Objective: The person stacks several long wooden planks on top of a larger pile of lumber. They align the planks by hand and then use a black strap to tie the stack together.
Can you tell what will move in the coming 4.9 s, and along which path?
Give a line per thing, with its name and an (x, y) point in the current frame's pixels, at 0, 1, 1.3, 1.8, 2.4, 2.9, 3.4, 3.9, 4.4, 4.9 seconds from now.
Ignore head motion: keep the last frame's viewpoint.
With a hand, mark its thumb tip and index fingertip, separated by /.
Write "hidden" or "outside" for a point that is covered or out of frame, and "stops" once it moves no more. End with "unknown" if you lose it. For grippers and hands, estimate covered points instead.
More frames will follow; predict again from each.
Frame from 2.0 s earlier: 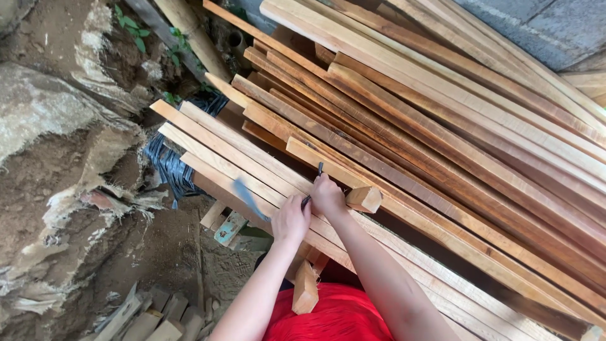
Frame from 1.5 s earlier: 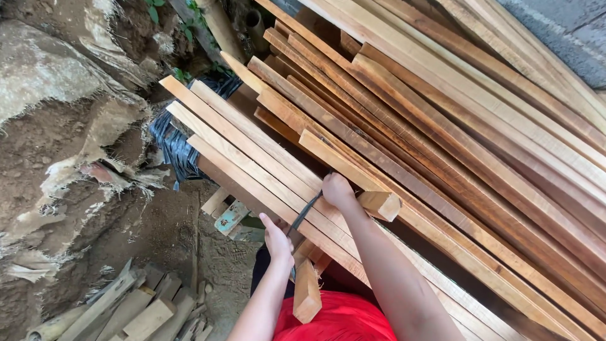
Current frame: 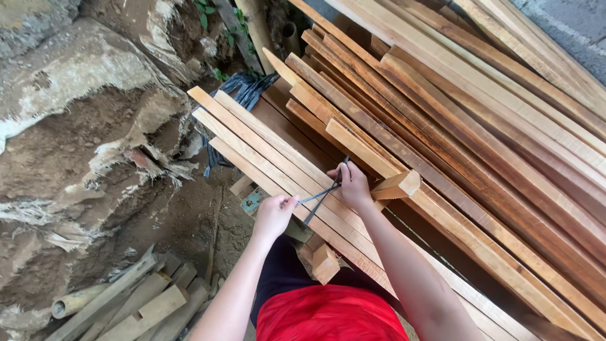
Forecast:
black strap: (320, 196) (334, 188) (332, 185) (331, 192) (334, 188) (336, 187) (338, 182) (345, 176) (338, 183) (335, 192)
left hand: (297, 198)/(293, 205) (337, 192)/(331, 192) (332, 185)/(328, 192) (329, 191)/(328, 193) (327, 192)/(321, 201) (334, 191)/(326, 206) (338, 182)/(330, 183) (338, 183)/(335, 191) (333, 189)/(329, 195) (338, 190)/(335, 187)
right hand: (342, 164)/(336, 171) (346, 168)/(342, 171) (336, 185)/(340, 178) (335, 198)/(333, 193) (350, 173)/(346, 181) (347, 172)/(340, 181) (350, 170)/(342, 177) (349, 168)/(342, 176) (344, 174)/(339, 174) (341, 180)/(335, 183)

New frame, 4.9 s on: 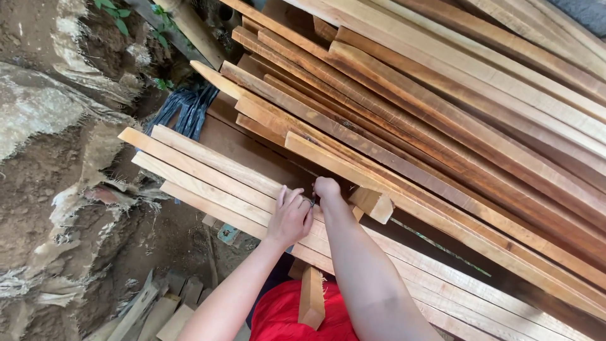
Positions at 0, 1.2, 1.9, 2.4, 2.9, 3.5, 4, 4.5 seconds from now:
black strap: (312, 202) (310, 216) (310, 206) (311, 209) (307, 217) (309, 212) (311, 212) (314, 201)
left hand: (311, 210)/(307, 207) (306, 217)/(304, 213) (306, 216)/(303, 210) (305, 215)/(302, 212) (307, 216)/(301, 221) stops

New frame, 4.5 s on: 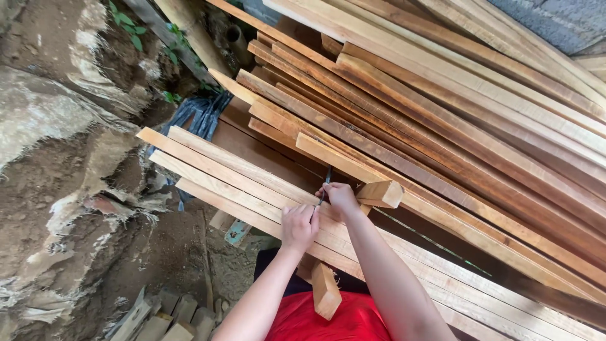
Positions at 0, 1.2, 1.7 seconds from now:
black strap: (321, 200) (311, 220) (310, 223)
left hand: (317, 208)/(313, 216) (299, 240)/(298, 256) (297, 242)/(296, 261)

